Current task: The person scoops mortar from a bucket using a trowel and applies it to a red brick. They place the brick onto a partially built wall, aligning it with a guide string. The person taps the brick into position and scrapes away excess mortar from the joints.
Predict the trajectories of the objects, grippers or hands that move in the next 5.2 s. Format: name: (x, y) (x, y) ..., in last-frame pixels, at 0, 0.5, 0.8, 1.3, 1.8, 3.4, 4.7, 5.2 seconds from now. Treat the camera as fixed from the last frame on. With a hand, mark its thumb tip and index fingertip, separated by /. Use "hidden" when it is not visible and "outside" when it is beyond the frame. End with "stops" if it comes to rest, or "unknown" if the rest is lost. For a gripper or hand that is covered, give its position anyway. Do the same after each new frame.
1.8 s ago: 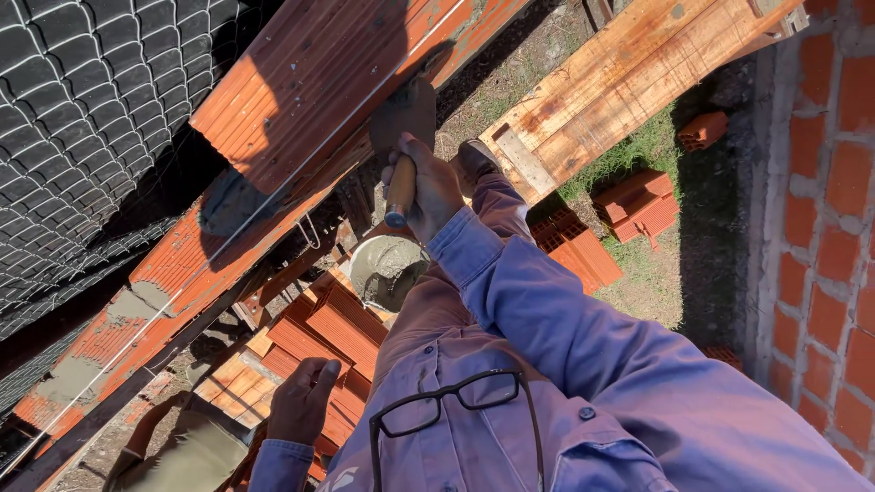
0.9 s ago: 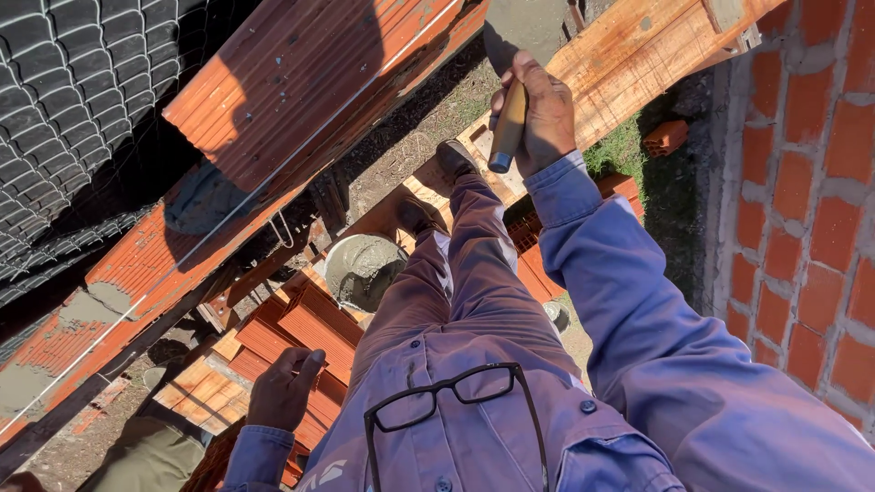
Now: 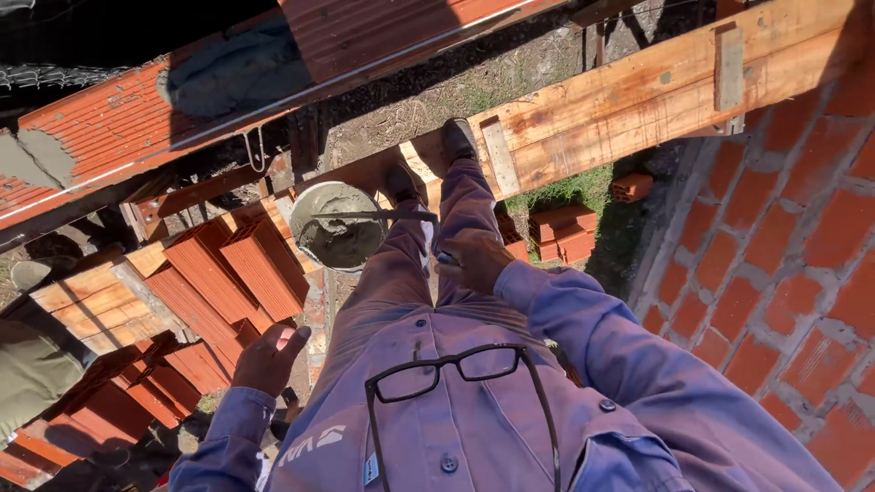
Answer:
steel trowel with wooden handle: (390, 216) (680, 67) (577, 21) (333, 246) (479, 186) hidden outside outside
left hand: (310, 330)/(297, 337) (322, 312)/(311, 320) (319, 329)/(308, 330) (325, 315)/(312, 319) (337, 301)/(327, 311) (91, 125)/(17, 136) unknown
right hand: (438, 260)/(441, 253) (695, 113)/(667, 109) (593, 54)/(571, 61) (390, 254)/(394, 271) (536, 217)/(544, 220) unknown

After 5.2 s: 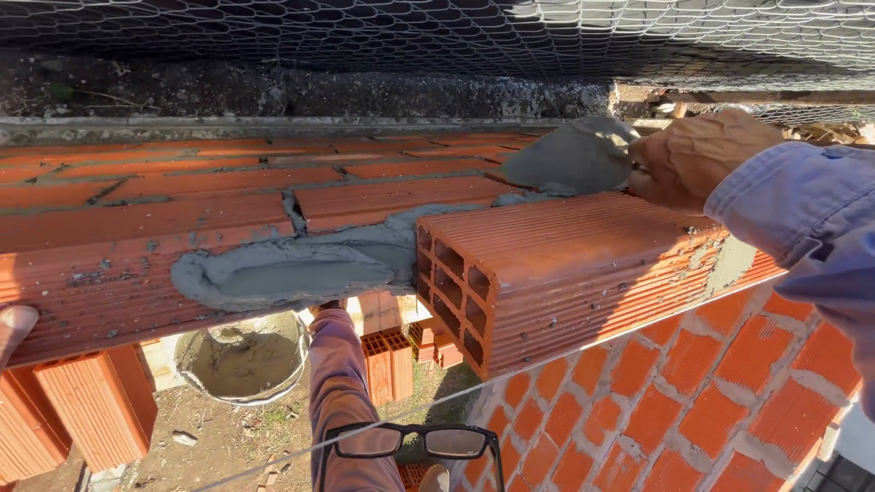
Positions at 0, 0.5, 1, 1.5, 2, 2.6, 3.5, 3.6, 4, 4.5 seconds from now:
steel trowel with wooden handle: (581, 157) (388, 181) (296, 304) (814, 346) (847, 375) (841, 384) (688, 349) (679, 356) (732, 386) (848, 446)
right hand: (626, 169)/(675, 172) (471, 196)/(480, 184) (429, 348)/(461, 321) outside (860, 426)/(821, 422) (834, 415)/(798, 405) (675, 415)/(661, 406) (658, 426)/(647, 408) (712, 444)/(701, 448) (823, 468)/(791, 459)

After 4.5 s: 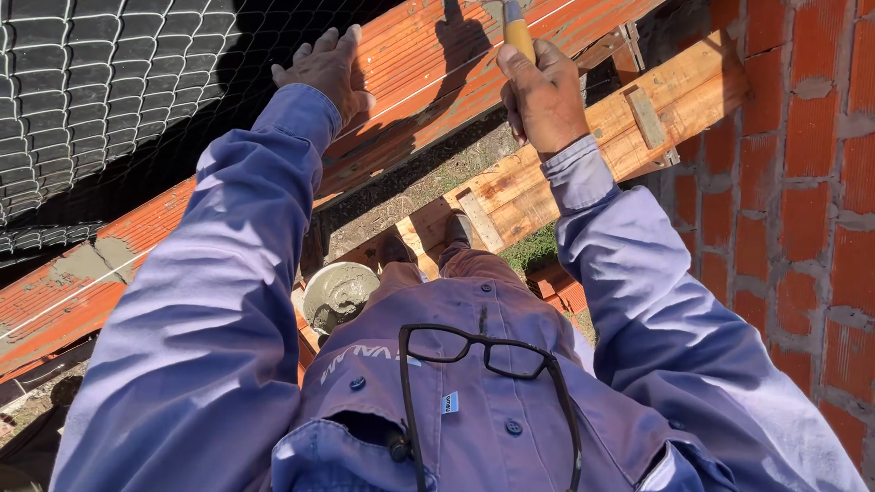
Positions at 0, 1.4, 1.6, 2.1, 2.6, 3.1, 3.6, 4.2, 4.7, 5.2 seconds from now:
steel trowel with wooden handle: (514, 21) (532, 187) (511, 216) (444, 188) (407, 173) (425, 213) (361, 187) (411, 146) (481, 110) (475, 100)
left hand: (375, 105)/(355, 27) (368, 87)/(338, 34) (348, 188)/(337, 186) (365, 391)/(346, 398) (394, 397)/(382, 406) (375, 375)/(367, 389) (328, 369)/(311, 381) (318, 369)/(302, 378) (317, 358)/(305, 370) (325, 348)/(312, 362)
right hand: (503, 49)/(515, 69) (538, 252)/(546, 277) (524, 255)/(533, 270) (479, 204)/(496, 209) (445, 191)/(458, 197) (464, 233)/(472, 247) (364, 213)/(351, 231) (408, 175)/(388, 192) (473, 137)/(456, 155) (469, 130)/(462, 150)

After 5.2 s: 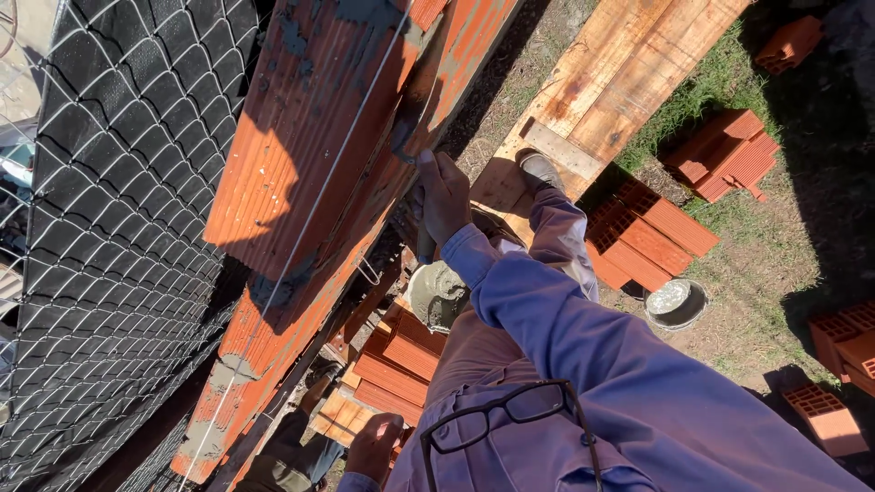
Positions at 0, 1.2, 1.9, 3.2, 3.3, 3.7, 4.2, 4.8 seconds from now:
steel trowel with wooden handle: (413, 109) (390, 170) (424, 198) (457, 126) (463, 119) (433, 98) (432, 99) (430, 211)
left hand: (399, 415)/(399, 421) (394, 404)/(396, 413) (397, 407)/(399, 412) (262, 198)/(228, 137) (262, 199)/(227, 137) (265, 197)/(227, 133) stops
right hand: (424, 153)/(429, 181) (402, 216)/(414, 237) (434, 238)/(440, 262) (425, 185)/(420, 201) (425, 174)/(421, 190) (405, 167)/(406, 182) (400, 172)/(402, 184) (420, 238)/(416, 253)

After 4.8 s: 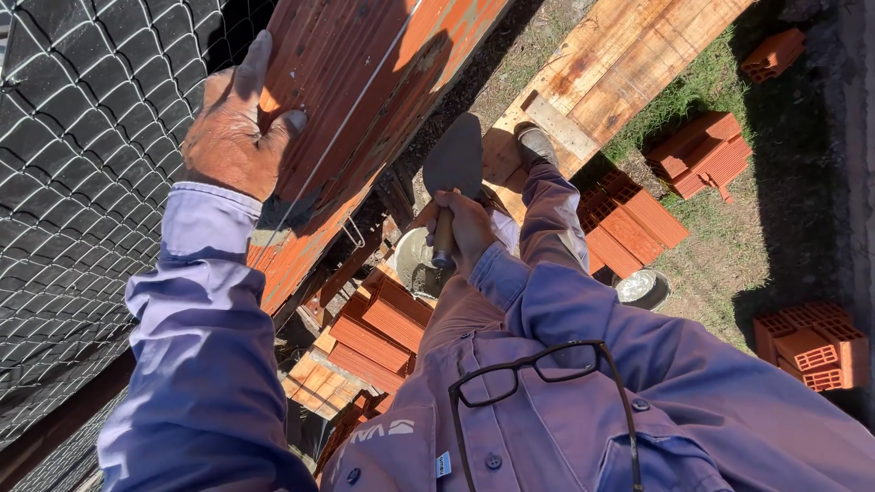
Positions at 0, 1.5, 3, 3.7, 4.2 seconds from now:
steel trowel with wooden handle: (453, 167) outside outside outside outside
left hand: (294, 118)/(262, 38) (397, 318)/(385, 305) (433, 313)/(434, 312) (433, 304)/(435, 301) (426, 321)/(430, 319)
right hand: (439, 194)/(433, 209) (492, 8)/(494, 12) outside outside outside

